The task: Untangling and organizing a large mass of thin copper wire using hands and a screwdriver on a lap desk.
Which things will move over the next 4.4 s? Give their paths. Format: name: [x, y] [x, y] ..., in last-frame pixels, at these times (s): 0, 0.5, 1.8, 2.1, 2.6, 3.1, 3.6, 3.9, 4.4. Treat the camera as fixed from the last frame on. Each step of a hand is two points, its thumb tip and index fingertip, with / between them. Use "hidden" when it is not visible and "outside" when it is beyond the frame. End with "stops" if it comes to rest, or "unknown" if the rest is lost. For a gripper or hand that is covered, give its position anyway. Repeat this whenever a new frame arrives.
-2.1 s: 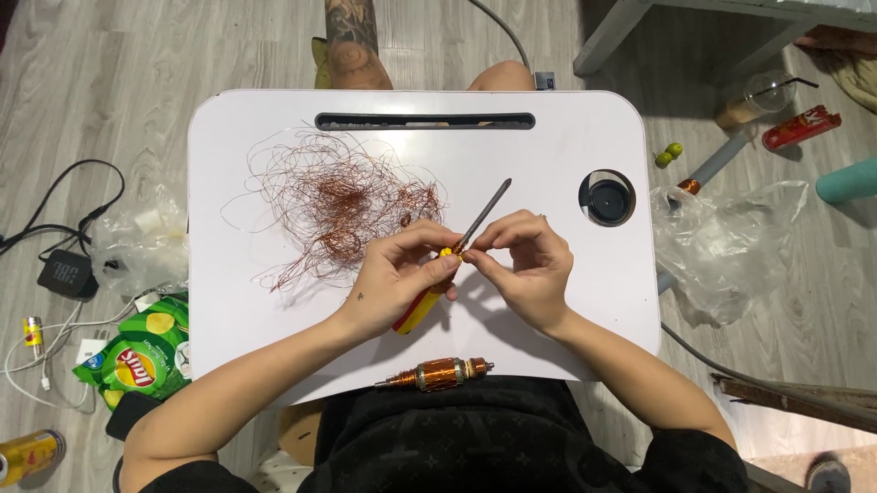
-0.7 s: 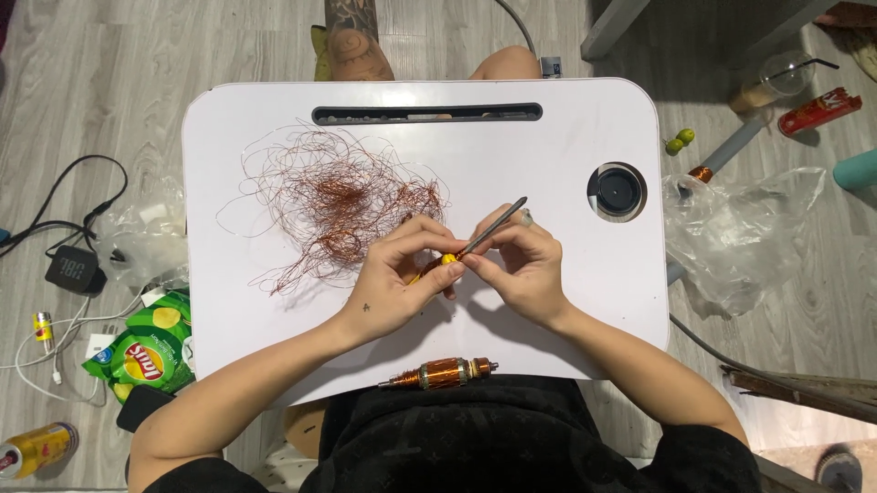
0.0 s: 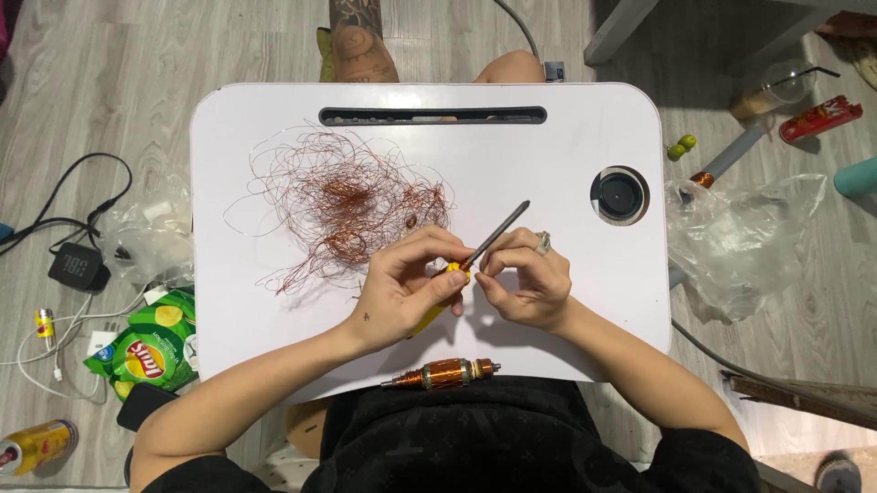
red and yellow screwdriver: [458, 268] [460, 271] [449, 279] [451, 282] [463, 288] [453, 288] stops
left hand: [464, 273]/[473, 255] [465, 268]/[468, 263] [467, 285]/[471, 261] [467, 288]/[470, 248] [469, 286]/[484, 253] [474, 288]/[495, 257] [476, 288]/[496, 255] [477, 289]/[498, 255] [473, 288]/[489, 254]
right hand: [476, 270]/[491, 273] [473, 276]/[488, 283] [466, 266]/[477, 275] [482, 275]/[485, 266] [496, 280]/[490, 267] [495, 280]/[485, 267] [487, 280]/[480, 261] [492, 263]/[486, 251] [490, 293]/[482, 286]

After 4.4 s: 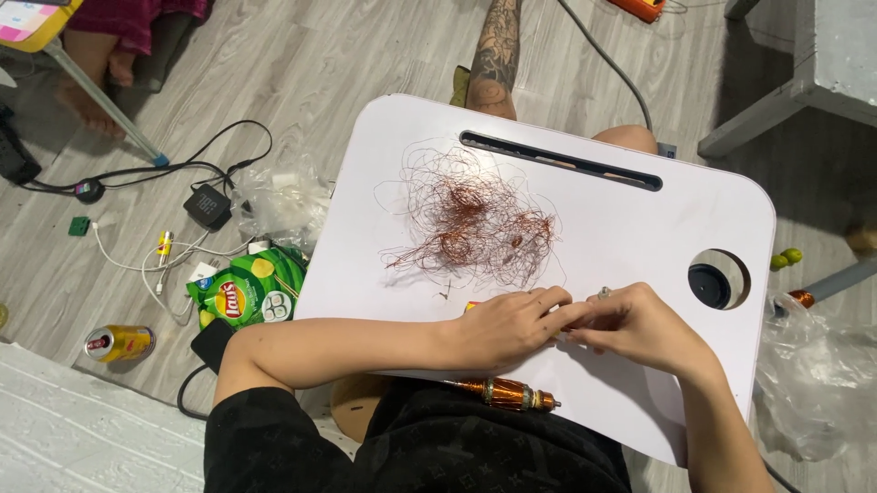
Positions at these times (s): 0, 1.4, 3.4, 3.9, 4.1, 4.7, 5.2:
red and yellow screwdriver: [548, 325] [590, 318] [629, 317] stops
tangled mass of copper wire: [466, 219] [466, 219] [466, 219] [466, 219] [466, 219] [466, 219] [482, 179]

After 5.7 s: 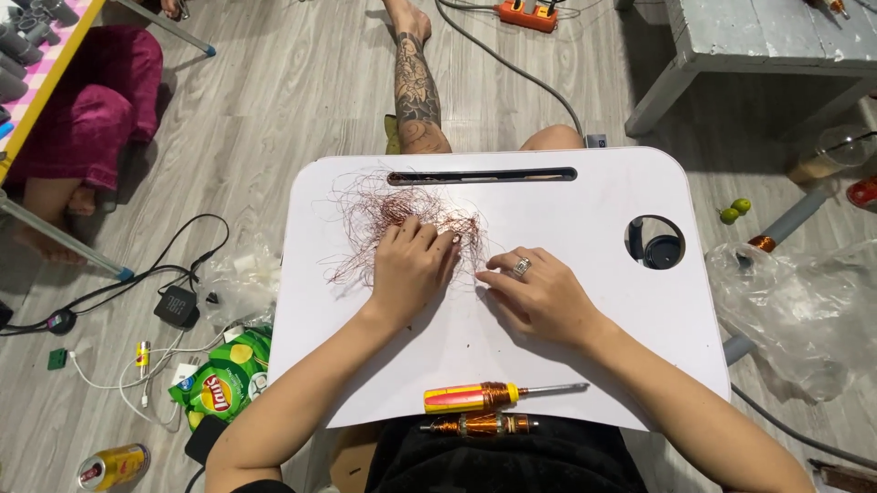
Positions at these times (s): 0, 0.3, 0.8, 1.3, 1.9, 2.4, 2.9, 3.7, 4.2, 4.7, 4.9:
red and yellow screwdriver: [506, 393] [506, 393] [473, 400] [464, 393] [503, 339] [557, 292] [582, 281] stops
copper-wound motor armature: [481, 425] [481, 425] [484, 429] [468, 429] [498, 377] [543, 316] [537, 170] stops
tangled mass of copper wire: [400, 223] [400, 222] [401, 220] [405, 222] [412, 221] [416, 220] [415, 217] [430, 229] stops
small copper wire coil: hidden hidden hidden hidden hidden hidden hidden [437, 236] [468, 272] [470, 280] [469, 281]
left hand: [454, 242]/[448, 236] [456, 237]/[444, 231] [450, 239]/[446, 232] [449, 240]/[446, 234] [449, 242]/[447, 239] [449, 238]/[445, 240] [443, 232]/[439, 233] [433, 239]/[434, 238] [464, 270]/[468, 265] [468, 282]/[473, 259] [465, 283]/[479, 253]
right hand: [487, 289]/[477, 277] [493, 302]/[491, 300] [513, 439]/[448, 429] [494, 438]/[477, 413] [513, 382]/[500, 360] [540, 331]/[531, 308] [533, 186]/[537, 160] [522, 218]/[519, 180] [495, 293]/[478, 257] [489, 291]/[468, 278] [488, 293]/[470, 278]

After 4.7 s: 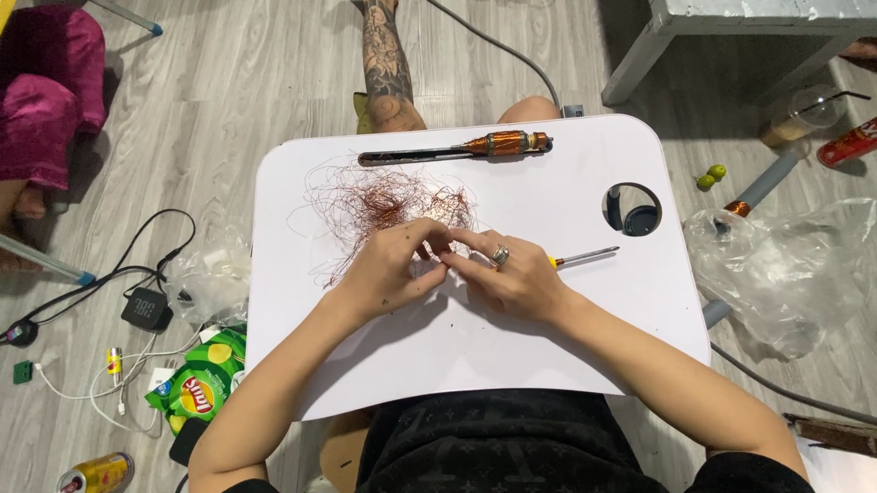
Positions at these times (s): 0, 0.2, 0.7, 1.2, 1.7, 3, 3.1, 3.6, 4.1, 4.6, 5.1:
tangled mass of copper wire: [384, 211] [384, 211] [384, 211] [384, 211] [398, 215] [415, 221] [413, 220] [411, 246] [362, 237] [353, 225] [353, 225]
small copper wire coil: [445, 259] [445, 259] [451, 281] [458, 274] [473, 261] [577, 154] [559, 182] [513, 222] [526, 211] [538, 201] [489, 251]
left hand: [444, 261]/[447, 237] [441, 262]/[453, 230] [447, 281]/[452, 268] [454, 285]/[459, 254] [437, 255]/[452, 237] [382, 185]/[386, 184] [382, 187]/[382, 189] [471, 257]/[478, 232] [432, 207]/[431, 208] [434, 220]/[456, 208] [485, 258]/[489, 242]
right hand: [466, 268]/[443, 256] [465, 271]/[446, 257] [465, 275]/[451, 274] [470, 279]/[465, 280] [477, 277]/[476, 275] [583, 157]/[593, 152] [563, 180]/[566, 175] [514, 216]/[517, 212] [632, 162]/[650, 161] [537, 202]/[560, 176] [498, 254]/[496, 245]

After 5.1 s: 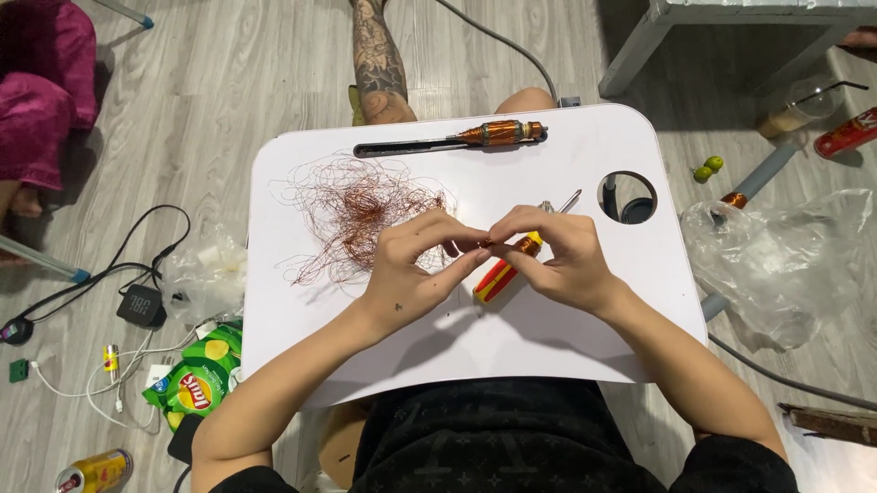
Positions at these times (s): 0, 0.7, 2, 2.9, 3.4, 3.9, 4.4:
small copper wire coil: [486, 245] [492, 259] [438, 226] [443, 228] [466, 251] [476, 266] [480, 269]
left hand: [483, 253]/[487, 236] [484, 252]/[485, 250] [439, 232]/[439, 223] [441, 233]/[444, 214] [465, 261]/[468, 241] [472, 271]/[477, 256] [474, 269]/[479, 259]
right hand: [496, 249]/[494, 240] [481, 263]/[484, 243] [520, 232]/[516, 242] [529, 217]/[527, 215] [489, 254]/[485, 242] [490, 261]/[484, 266] [500, 258]/[488, 272]

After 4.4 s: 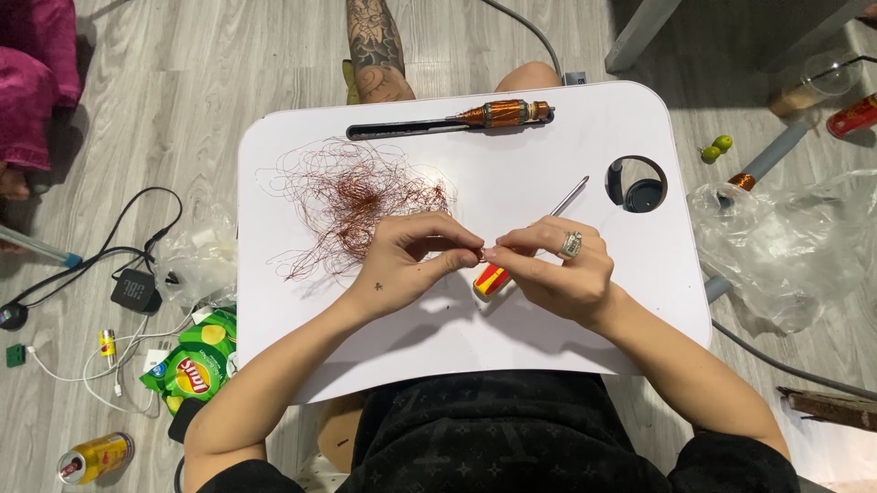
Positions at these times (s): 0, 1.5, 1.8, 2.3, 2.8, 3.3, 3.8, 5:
left hand: [475, 255]/[481, 244] [472, 255]/[477, 247] [467, 252]/[474, 250] [456, 243]/[473, 245] [458, 234]/[471, 233] [460, 233]/[474, 236] [469, 240]/[477, 239] [467, 255]/[481, 225]
right hand: [502, 243]/[490, 259] [485, 253]/[482, 250] [486, 260]/[490, 250] [485, 262]/[488, 256] [493, 246]/[477, 253] [493, 239]/[485, 248] [490, 251]/[485, 258] [488, 247]/[486, 254]

